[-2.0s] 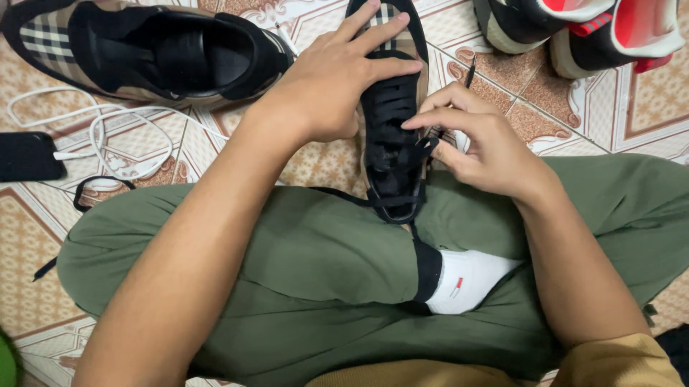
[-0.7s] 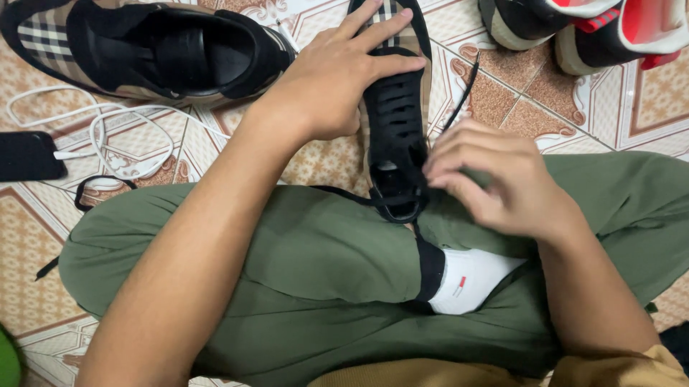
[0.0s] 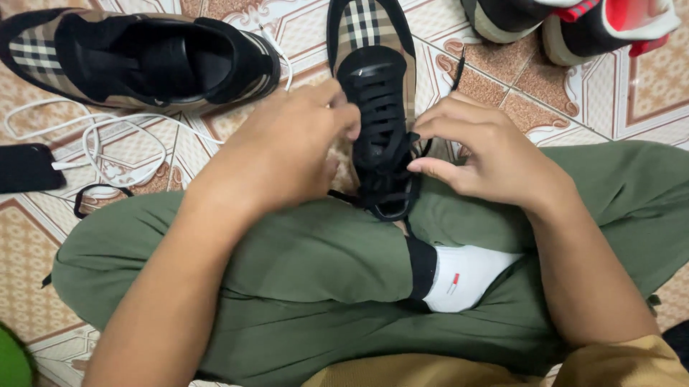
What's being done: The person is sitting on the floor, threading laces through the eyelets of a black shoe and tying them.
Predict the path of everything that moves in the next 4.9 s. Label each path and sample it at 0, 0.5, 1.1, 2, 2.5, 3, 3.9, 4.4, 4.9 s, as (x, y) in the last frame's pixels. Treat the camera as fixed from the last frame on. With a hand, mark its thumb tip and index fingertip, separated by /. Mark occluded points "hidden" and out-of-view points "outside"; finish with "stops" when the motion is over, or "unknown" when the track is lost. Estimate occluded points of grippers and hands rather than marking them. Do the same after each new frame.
black shoelace: (388, 156) (386, 149) (385, 147) (378, 137) (378, 135) stops
left hand: (327, 163)/(347, 134) (343, 159)/(358, 150) (336, 162)/(350, 158) (349, 104)/(358, 91) (350, 103)/(352, 104) (352, 106)/(352, 107) (342, 96)/(351, 94) (344, 111)/(349, 109) (353, 114)/(358, 110)
right hand: (417, 169)/(414, 143) (413, 163)/(408, 136) (416, 155)/(410, 133) (417, 102)/(408, 90) (414, 103)/(406, 86) (407, 110)/(400, 89) (407, 111)/(398, 86) stops

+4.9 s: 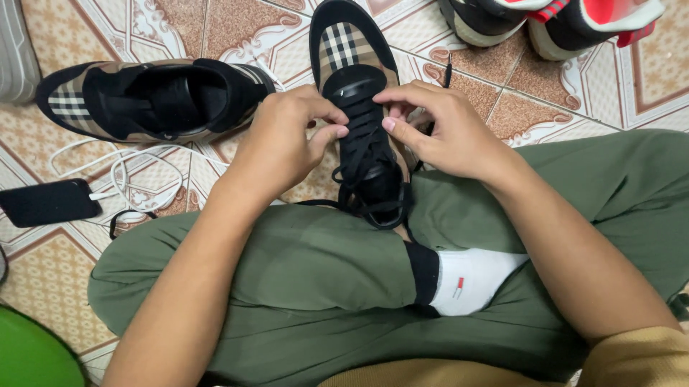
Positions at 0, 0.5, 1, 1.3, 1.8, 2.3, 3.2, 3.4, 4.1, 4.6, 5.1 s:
black and tan plaid sneaker: (361, 114) (359, 111) (358, 110) (355, 111) (356, 112) (356, 109) (346, 114) (346, 114) (352, 117) stops
black shoelace: (362, 148) (360, 145) (357, 145) (355, 146) (358, 146) (367, 150) (349, 151) (348, 152) (356, 159) stops
left hand: (339, 133)/(342, 129) (341, 133)/(338, 134) (332, 142)/(332, 137) (335, 143)/(341, 142) (344, 141)/(338, 143) (361, 137)/(354, 139) (314, 135)/(319, 111) (315, 131)/(317, 117) (335, 137)/(330, 149) (311, 137)/(322, 124) (317, 140)/(323, 131)
right hand: (387, 122)/(377, 99) (385, 124)/(375, 97) (384, 125)/(374, 96) (383, 125)/(373, 97) (385, 124)/(373, 96) (385, 126)/(371, 97) (384, 127)/(374, 103) (382, 127)/(373, 104) (378, 131)/(367, 94) stops

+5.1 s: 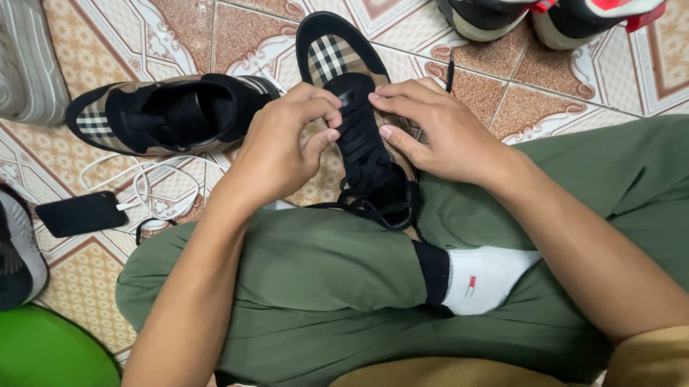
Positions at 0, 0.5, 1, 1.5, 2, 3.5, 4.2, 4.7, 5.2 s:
black and tan plaid sneaker: (358, 119) (358, 122) (360, 121) (364, 119) (362, 137) (358, 131) (350, 113) (349, 123) (351, 133)
black shoelace: (363, 155) (361, 156) (362, 154) (367, 164) (364, 172) (361, 170) (357, 159) (349, 164) (349, 172)
left hand: (325, 140)/(331, 132) (325, 124)/(332, 111) (324, 121)/(330, 121) (343, 117)/(347, 138) (318, 124)/(326, 97) (329, 130)/(333, 117) (314, 174)/(316, 147) (325, 182)/(331, 156) (327, 173)/(336, 167)
right hand: (387, 133)/(375, 102) (387, 132)/(372, 101) (390, 132)/(375, 105) (389, 129)/(375, 104) (345, 111)/(351, 96) (349, 115)/(363, 118) (358, 74)/(357, 68) (386, 164)/(381, 123) (382, 165)/(378, 128)

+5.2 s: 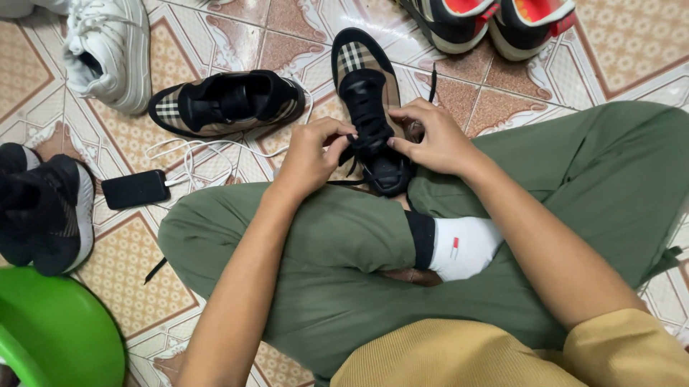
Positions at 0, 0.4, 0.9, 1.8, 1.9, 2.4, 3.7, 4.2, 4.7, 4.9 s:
black and tan plaid sneaker: (369, 112) (368, 112) (365, 111) (358, 100) (355, 97) (346, 110) (352, 108) (357, 108) (364, 110) (362, 112)
black shoelace: (366, 140) (358, 137) (370, 142) (363, 171) (367, 169) (348, 124) (379, 103) (387, 109) (376, 112) (368, 112)
left hand: (348, 140)/(356, 133) (343, 146)/(346, 149) (350, 148)/(356, 145) (361, 145)/(361, 150) (361, 148)/(357, 144) (355, 143)/(355, 137) (345, 134)/(345, 130) (363, 144)/(349, 121) (362, 131)/(357, 129) (356, 123)/(356, 121)
right hand: (393, 144)/(391, 115) (392, 143)/(388, 119) (390, 142)/(391, 131) (352, 136)/(372, 140) (356, 136)/(379, 145) (360, 143)/(377, 148) (403, 52)/(378, 80) (458, 68)/(446, 71) (386, 117)/(388, 112) (371, 115)/(375, 106)

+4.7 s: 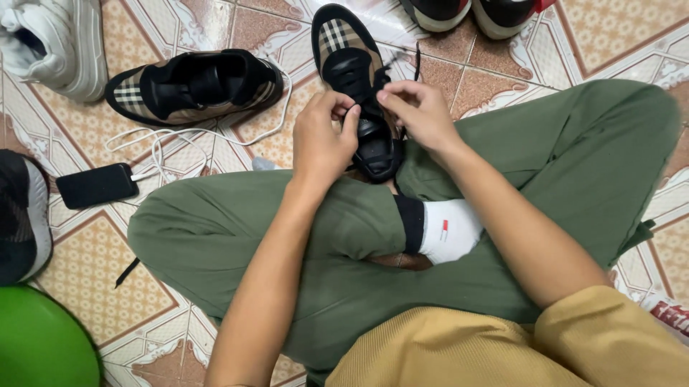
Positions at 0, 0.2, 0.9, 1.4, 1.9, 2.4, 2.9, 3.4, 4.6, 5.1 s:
black shoelace: (374, 91) (366, 91) (364, 90) (357, 87) (362, 119) (374, 111) (347, 99) (356, 88) (354, 111) (376, 106)
left hand: (358, 112)/(353, 110) (352, 104)/(353, 102) (351, 99)/(340, 50) (340, 101)/(346, 62) (347, 161)/(347, 102) (352, 135)/(350, 77) (350, 88)/(340, 61) (361, 91)/(345, 63) (333, 129)/(339, 124) (306, 120)/(309, 119)
right hand: (380, 99)/(381, 94) (366, 96)/(368, 88) (366, 112)/(365, 101) (373, 105)/(372, 101) (382, 105)/(381, 99) (400, 96)/(397, 102) (384, 101)/(385, 96) (381, 107)/(378, 106) (350, 125)/(352, 116) (457, 80)/(445, 73)

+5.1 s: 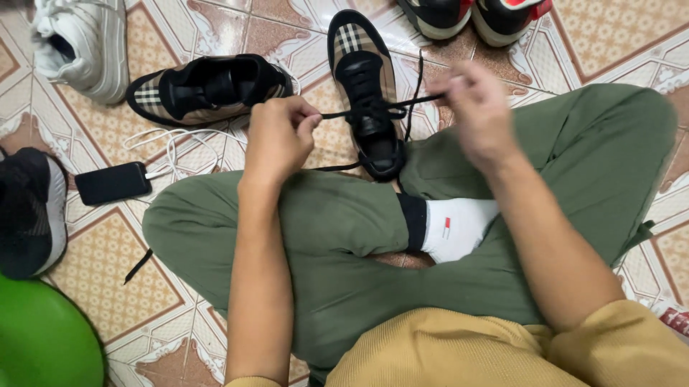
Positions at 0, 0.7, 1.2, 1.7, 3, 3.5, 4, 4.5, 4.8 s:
black and tan plaid sneaker: (367, 95) (367, 95) (367, 95) (367, 95) (363, 76) (359, 66) (360, 64) (361, 77) (366, 76)
black shoelace: (377, 109) (388, 117) (374, 98) (341, 113) (363, 80) (360, 78) (364, 78) (364, 85) (369, 85)
left hand: (310, 122)/(313, 121) (328, 144)/(320, 135) (355, 115)/(352, 113) (207, 75)/(170, 58) (363, 106)/(349, 91) (354, 100)/(350, 74) (352, 101)/(354, 80) (352, 108)/(352, 62) (351, 105)/(347, 72)
right hand: (453, 83)/(442, 77) (555, 104)/(576, 84) (394, 99)/(396, 106) (420, 65)/(415, 65) (374, 107)/(381, 88) (380, 92)/(384, 89) (382, 90)/(398, 96) (385, 102)/(382, 82) (396, 105)/(394, 83)

